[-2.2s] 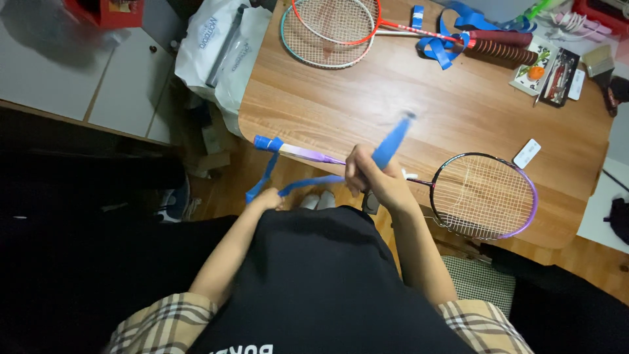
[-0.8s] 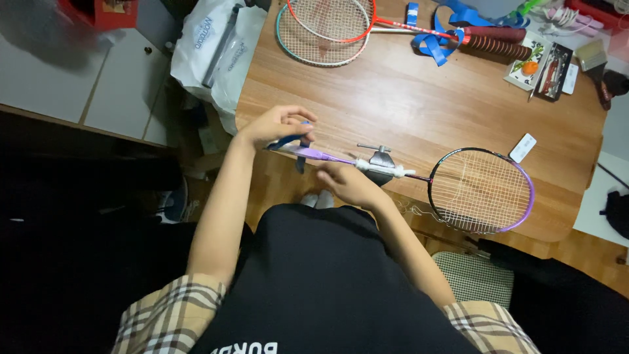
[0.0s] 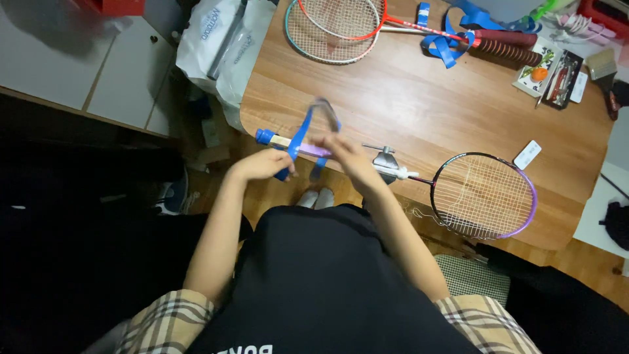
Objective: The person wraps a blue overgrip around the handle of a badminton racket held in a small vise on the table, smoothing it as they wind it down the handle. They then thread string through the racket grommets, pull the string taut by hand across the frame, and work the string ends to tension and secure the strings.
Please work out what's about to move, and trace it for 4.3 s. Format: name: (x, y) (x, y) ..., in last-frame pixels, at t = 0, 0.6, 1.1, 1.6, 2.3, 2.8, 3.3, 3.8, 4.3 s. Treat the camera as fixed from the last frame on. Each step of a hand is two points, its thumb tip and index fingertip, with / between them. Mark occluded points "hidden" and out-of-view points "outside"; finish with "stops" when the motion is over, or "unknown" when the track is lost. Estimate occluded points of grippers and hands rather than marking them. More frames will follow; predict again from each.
blue overgrip tape: (303, 133) (293, 157) (291, 158) (316, 169) (325, 173) (272, 167) (267, 140) (310, 137) (299, 168)
left hand: (293, 161)/(292, 173) (275, 184)/(284, 183) (284, 142)/(304, 144) (314, 195)/(319, 210) (320, 186)/(327, 201) (267, 128)/(269, 121) (280, 117)/(286, 115) (293, 154)/(299, 157) (300, 135)/(323, 152)
right hand: (335, 135)/(320, 137) (318, 138)/(312, 145) (305, 158)/(293, 165) (336, 150)/(310, 149) (335, 169)/(313, 154) (321, 178)/(309, 178) (320, 181)/(310, 179) (348, 99)/(325, 89) (305, 192)/(291, 191)

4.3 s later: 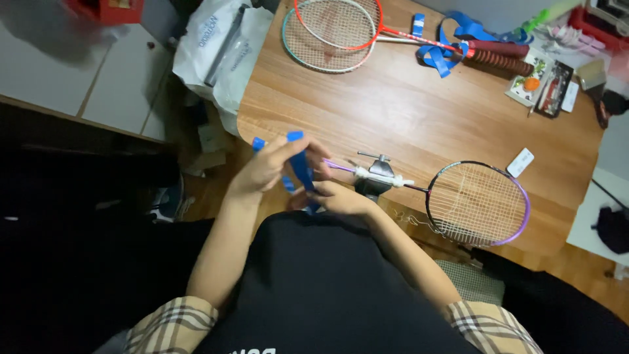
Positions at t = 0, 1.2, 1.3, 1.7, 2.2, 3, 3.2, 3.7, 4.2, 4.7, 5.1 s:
blue overgrip tape: (301, 169) (309, 181) (298, 175) (274, 168) (288, 169) (284, 161) (290, 135) (304, 112) (391, 57) (422, 41) (421, 126)
left hand: (303, 137)/(326, 154) (291, 192)/(300, 193) (276, 168)/(283, 170) (255, 110)/(264, 118) (284, 141)/(282, 142) (289, 130)/(289, 127) (298, 102)/(297, 99) (2, 198)/outside (333, 126)/(323, 65) (376, 43)/(393, 24) (457, 127)/(513, 105)
right hand: (306, 194)/(292, 193) (332, 187)/(322, 161) (337, 187)/(321, 160) (336, 191)/(318, 171) (321, 185)/(308, 169) (301, 141)/(298, 134) (287, 142)/(292, 130) (377, 65)/(382, 67) outside/(436, 2) (555, 97)/(570, 55) (389, 129)/(390, 97)

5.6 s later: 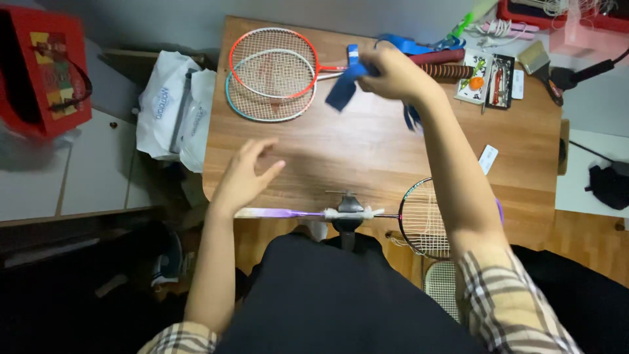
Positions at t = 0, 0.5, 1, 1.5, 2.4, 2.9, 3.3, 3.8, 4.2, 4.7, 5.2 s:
blue overgrip tape: (352, 81) (348, 52) stops
thin pale racket string: (398, 241) (391, 239) (386, 237) (398, 256) (432, 266) (470, 281) (444, 260) (435, 210) (417, 168) (417, 149) (441, 144)
left hand: (285, 168)/(278, 138) (307, 199)/(306, 185) (382, 237)/(370, 239) (389, 266)/(391, 272) (318, 267)/(317, 274) (392, 238)/(391, 240) (427, 180)/(429, 176) (420, 169)/(414, 170) (410, 129)/(405, 141) (420, 136)/(419, 132) (420, 157)/(417, 160)
right hand: (358, 81)/(354, 72) (359, 74)/(359, 12) (411, 175)/(406, 172) (434, 215)/(433, 214) (456, 276)/(460, 292) (545, 312)/(539, 324) (450, 252)/(449, 252) (465, 245)/(472, 261) (439, 178)/(444, 169) (428, 148)/(427, 152) (482, 120)/(479, 119)

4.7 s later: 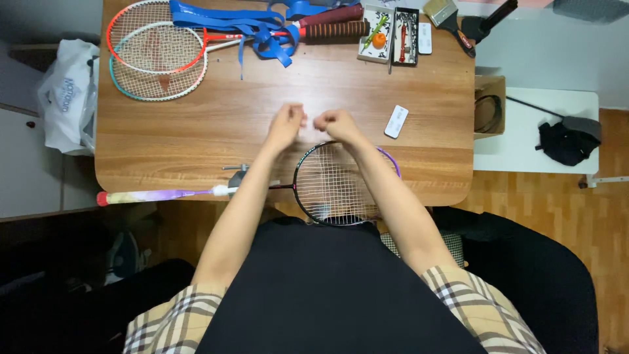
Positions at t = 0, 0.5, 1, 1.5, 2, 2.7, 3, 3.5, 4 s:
thin pale racket string: (310, 124) (331, 115) (241, 105) (318, 108) (320, 99) (244, 121) (279, 150) (292, 147) (292, 147)
left hand: (300, 109)/(302, 107) (306, 131)/(306, 135) (177, 90)/(186, 88) (300, 141)/(299, 140) (286, 128)/(289, 128) (186, 118)/(193, 116) (264, 169)/(262, 181) (303, 225)/(302, 224) (300, 222)/(308, 224)
right hand: (315, 121)/(316, 125) (352, 85)/(351, 85) (289, 133)/(291, 140) (344, 43)/(335, 54) (361, 55)/(359, 41) (275, 123)/(276, 128) (300, 158)/(299, 160) (303, 250)/(301, 232) (317, 223)/(310, 225)

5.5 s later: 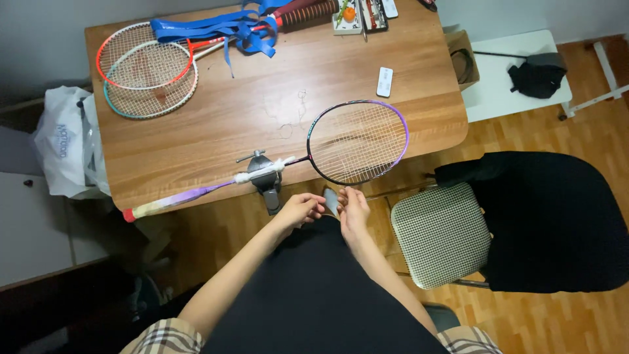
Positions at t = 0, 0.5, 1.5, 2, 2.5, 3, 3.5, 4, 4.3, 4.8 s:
thin pale racket string: (335, 201) (350, 202) (343, 201) (331, 227) (370, 226) (317, 218) (319, 221) (332, 187) (314, 192) (310, 111)
left hand: (316, 202)/(324, 203) (340, 203)/(341, 192) (336, 215)/(339, 220) (314, 229)/(312, 235) (348, 189)/(360, 193) (301, 222)/(309, 224) (242, 223)/(243, 225) (286, 210)/(281, 219) (301, 217)/(300, 213) (290, 130)/(295, 127)
right hand: (349, 189)/(349, 190) (356, 203)/(353, 207) (329, 230)/(324, 222) (352, 202)/(344, 202) (381, 252)/(374, 252) (339, 205)/(332, 197) (377, 209)/(378, 222) (367, 130)/(367, 134) (313, 104)/(308, 99) (311, 105)/(314, 99)

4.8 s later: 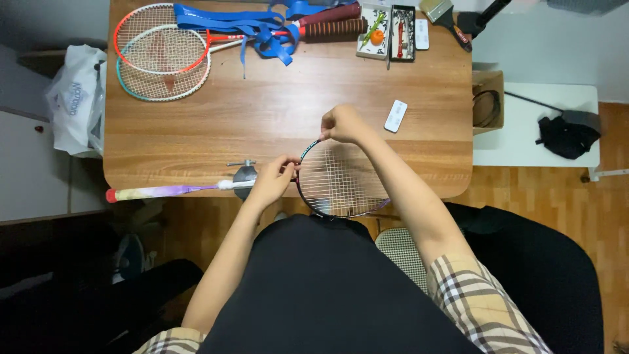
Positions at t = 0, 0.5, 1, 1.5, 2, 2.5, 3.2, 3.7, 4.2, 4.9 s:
thin pale racket string: (318, 146) (327, 134) (322, 131) (338, 123) (320, 103) (259, 123) (259, 147) (236, 116) (237, 159) (173, 107)
left hand: (292, 164)/(299, 160) (314, 139)/(315, 134) (322, 126)/(323, 127) (334, 126)/(330, 124) (294, 92)/(298, 95) (239, 95)/(257, 89) (280, 131)/(286, 141) (178, 106)/(179, 109) (235, 137)/(234, 154) (104, 98)/(112, 93)
right hand: (321, 140)/(325, 133) (324, 126)/(329, 134) (328, 126)/(331, 124) (338, 103)/(338, 114) (336, 105)/(340, 115) (287, 153)/(285, 155) (253, 165)/(247, 163) (318, 126)/(311, 124) (245, 170)/(231, 170) (305, 126)/(311, 102)

